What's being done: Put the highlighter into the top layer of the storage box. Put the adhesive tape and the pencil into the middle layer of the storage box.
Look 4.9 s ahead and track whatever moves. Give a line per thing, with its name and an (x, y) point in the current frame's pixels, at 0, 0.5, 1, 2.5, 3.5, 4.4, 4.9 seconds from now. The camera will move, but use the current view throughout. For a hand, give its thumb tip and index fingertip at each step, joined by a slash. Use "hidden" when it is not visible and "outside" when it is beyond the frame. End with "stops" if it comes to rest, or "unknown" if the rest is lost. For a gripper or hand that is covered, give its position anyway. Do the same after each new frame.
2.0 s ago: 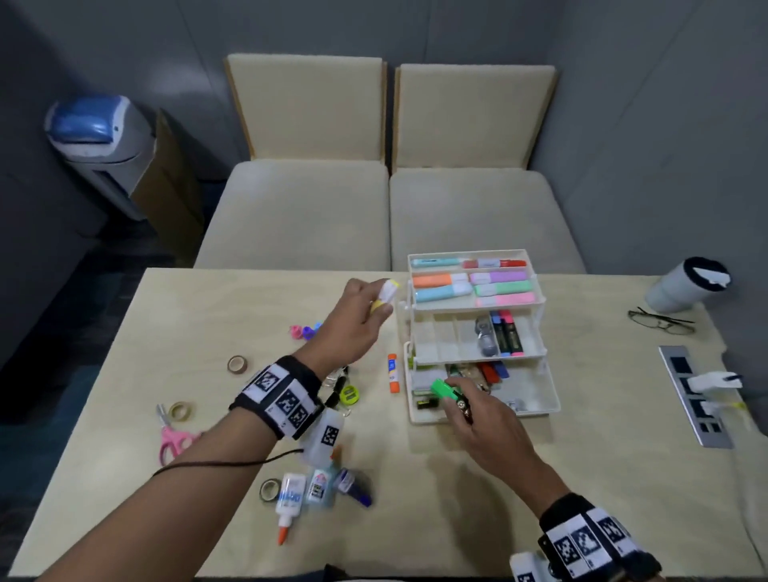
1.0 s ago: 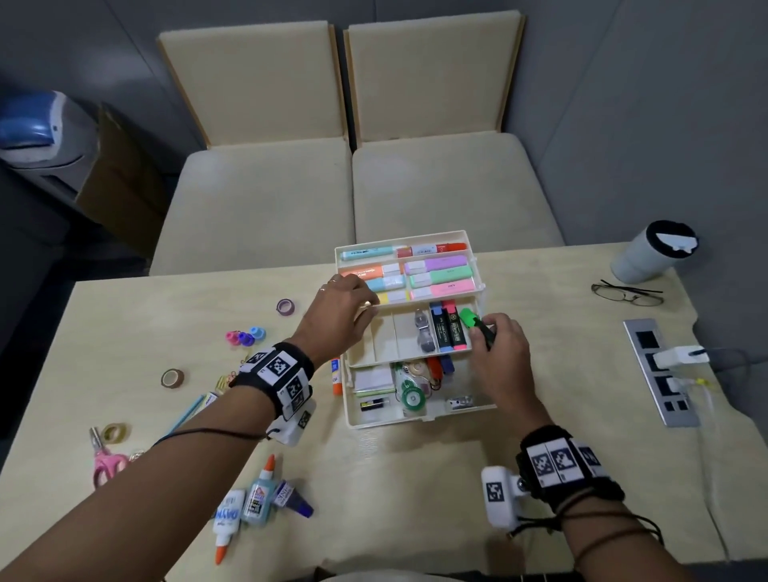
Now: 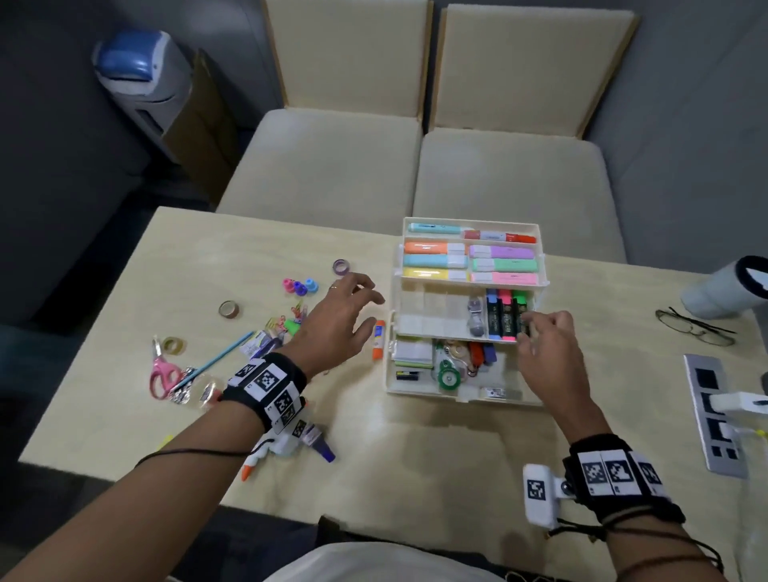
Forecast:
small dark blue bottle: (318, 443) (318, 443) (309, 434) (316, 417) stops
round lime-green sharpener: (327, 355) (327, 355) (327, 355) (308, 365) (379, 367) (498, 353) (482, 337)
small blue and white staple box: (257, 344) (257, 344) (257, 344) (257, 344) (239, 338) (464, 307) (464, 299)
left hand: (371, 321)/(379, 303) (235, 392)/(246, 387) (219, 428)/(226, 423) (186, 415)/(195, 405) (231, 354)/(232, 337) (445, 329)/(451, 317) (452, 317)/(457, 320)
right hand: (526, 335)/(527, 317) (337, 414)/(339, 403) (297, 445)/(309, 432) (292, 374)/(302, 364) (364, 375)/(372, 368) (490, 363)/(497, 356) (477, 348)/(482, 342)

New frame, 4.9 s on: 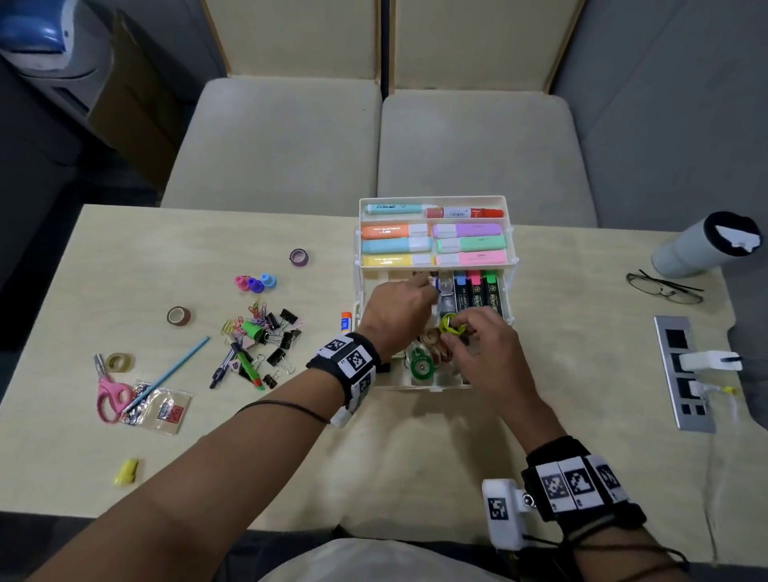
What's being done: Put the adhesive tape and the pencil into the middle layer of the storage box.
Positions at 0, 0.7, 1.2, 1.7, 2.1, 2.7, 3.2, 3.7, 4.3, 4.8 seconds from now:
round lime-green sharpener: (452, 324) (421, 296) (427, 299) stops
small pale pink eraser: hidden hidden hidden hidden hidden hidden hidden (284, 366) (386, 346) (441, 314)
left hand: (419, 305)/(425, 308) (398, 317)/(409, 309) (422, 312)/(420, 314) (421, 312)/(417, 314) (381, 332)/(383, 324) (150, 455)/(150, 450) (169, 423)/(172, 410) (219, 375)/(237, 361) (238, 356)/(236, 346) (410, 331)/(409, 327)
right hand: (447, 338)/(452, 331) (422, 308)/(429, 306) (449, 312)/(451, 306) (448, 301)/(451, 298) (417, 319)/(418, 319) (256, 361)/(242, 348) (260, 352)/(246, 339) (282, 369)/(282, 366) (384, 352)/(384, 345) (440, 312)/(443, 309)

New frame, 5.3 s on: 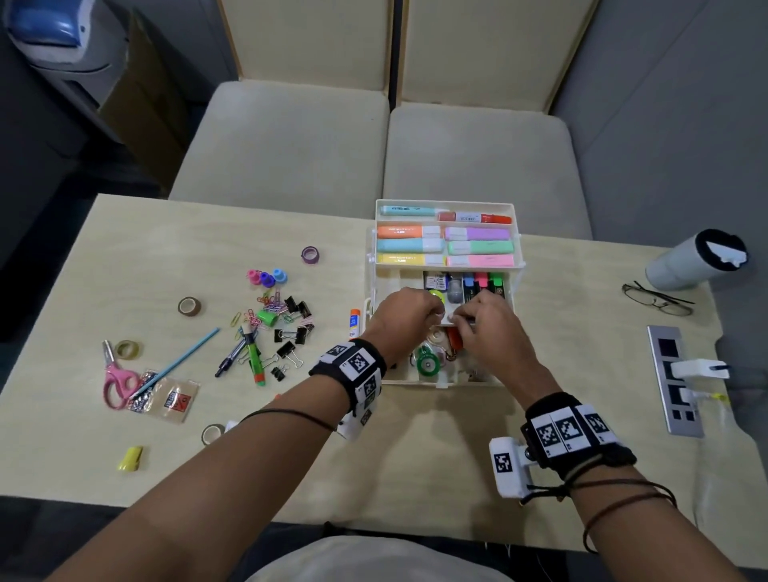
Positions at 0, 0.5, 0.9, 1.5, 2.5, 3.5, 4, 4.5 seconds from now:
purple tape roll: (310, 254) (310, 254) (310, 254) (310, 254) (315, 280) (394, 296) (386, 292) (386, 275)
brown tape roll: (190, 306) (190, 306) (190, 306) (190, 306) (188, 306) (294, 324) (360, 314) (390, 295)
left hand: (432, 317)/(434, 320) (427, 324)/(429, 323) (353, 355)/(360, 348) (226, 397)/(242, 393) (158, 335)/(167, 315) (276, 335)/(281, 330) (351, 322)/(356, 320) (375, 309)/(387, 309)
right hand: (457, 316)/(458, 320) (458, 325)/(455, 321) (382, 330)/(378, 326) (306, 331)/(307, 322) (314, 285)/(311, 297) (388, 308)/(385, 300) (396, 294)/(393, 295) (432, 329)/(431, 325)

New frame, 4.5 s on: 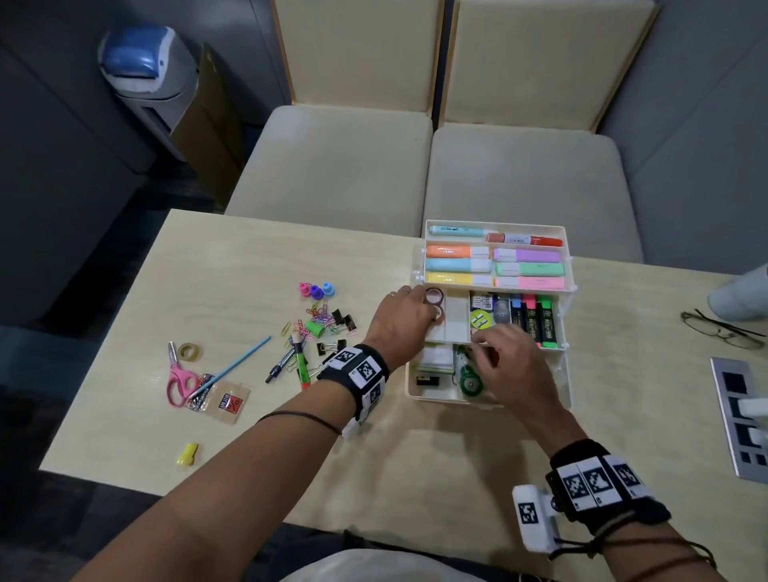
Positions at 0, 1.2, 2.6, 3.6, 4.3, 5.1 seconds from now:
dark patterned tape roll: hidden hidden (396, 333) hidden (434, 326) (434, 326)
yellowish tape roll: (190, 352) (190, 352) (255, 328) (428, 328) (435, 314) (433, 313)
left hand: (422, 326)/(433, 327) (128, 410)/(133, 403) (246, 335)/(248, 335) (421, 333)/(422, 332) (427, 328)/(428, 319) (209, 416)/(226, 388)
right hand: (479, 349)/(478, 345) (200, 446)/(201, 432) (395, 348)/(397, 345) (442, 330)/(439, 328) (467, 355)/(462, 353) (290, 406)/(292, 404)

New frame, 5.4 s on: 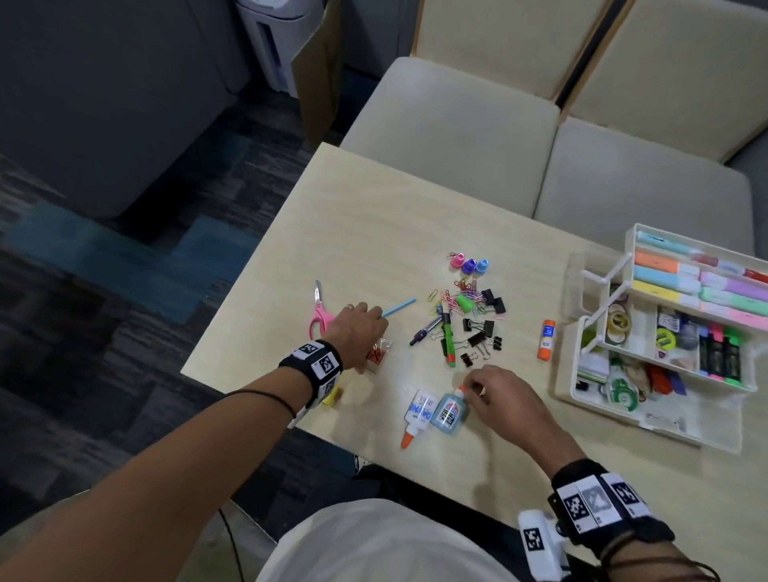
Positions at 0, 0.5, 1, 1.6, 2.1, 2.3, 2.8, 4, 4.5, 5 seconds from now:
brown card packet with red label: (374, 353) (390, 349) (424, 351) (592, 402) (620, 376) (620, 377) (614, 369) (594, 365) (591, 362) (608, 369)
light blue pencil: (392, 310) (392, 310) (387, 281) (391, 281) (480, 266) (550, 269) (602, 294) (647, 279) (644, 270) (642, 274)
left hand: (363, 371)/(376, 328) (382, 340)/(391, 332) (380, 323)/(382, 300) (369, 298)/(368, 285) (455, 273)/(455, 275) (524, 274)/(523, 275) (573, 295)/(573, 299) (616, 281)/(615, 284) (610, 275)/(611, 277) (608, 278)/(609, 281)
right hand: (468, 389)/(466, 390) (432, 373)/(430, 369) (441, 356)/(442, 361) (607, 424)/(622, 418) (625, 389)/(621, 387) (627, 389)/(622, 386) (612, 385)/(610, 376) (599, 365)/(598, 354) (602, 349)/(602, 352) (625, 378)/(619, 376)

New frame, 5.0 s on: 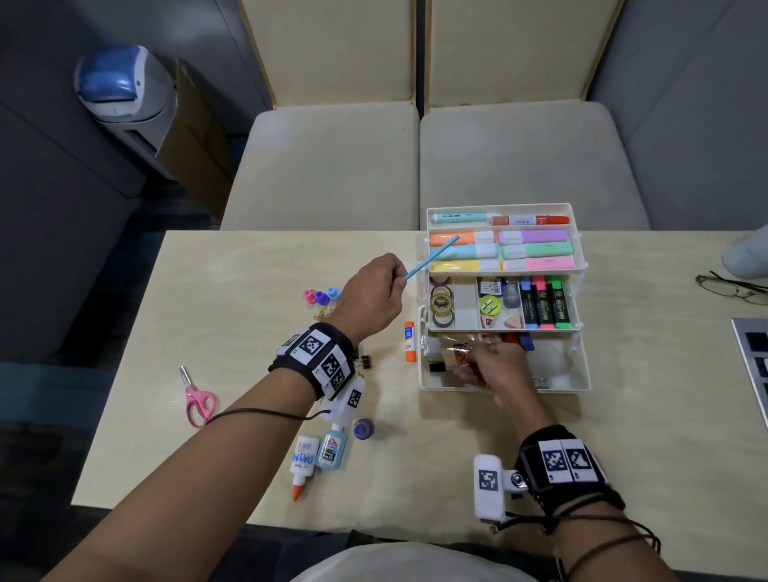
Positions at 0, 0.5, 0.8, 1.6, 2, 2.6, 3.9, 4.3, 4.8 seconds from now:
brown card packet with red label: (457, 353) (451, 353) (457, 355) (445, 355) (444, 363) stops
light blue pencil: (422, 264) (415, 267) (400, 281) (372, 288) (425, 241) (515, 203) (488, 211) (485, 213) (461, 220)
left hand: (399, 278)/(401, 280) (396, 281)/(397, 284) (387, 295)/(389, 295) (364, 299)/(365, 300) (401, 249)/(404, 252) (475, 204)/(479, 207) (461, 215)/(455, 212) (463, 218)/(454, 215) (310, 305)/(310, 298)
right hand: (474, 357)/(469, 356) (460, 357)/(450, 352) (469, 360)/(455, 359) (438, 355)/(461, 348) (464, 360)/(467, 351) (520, 381)/(513, 366) (510, 237)/(517, 203) (500, 234)/(514, 219) (398, 304)/(395, 303)

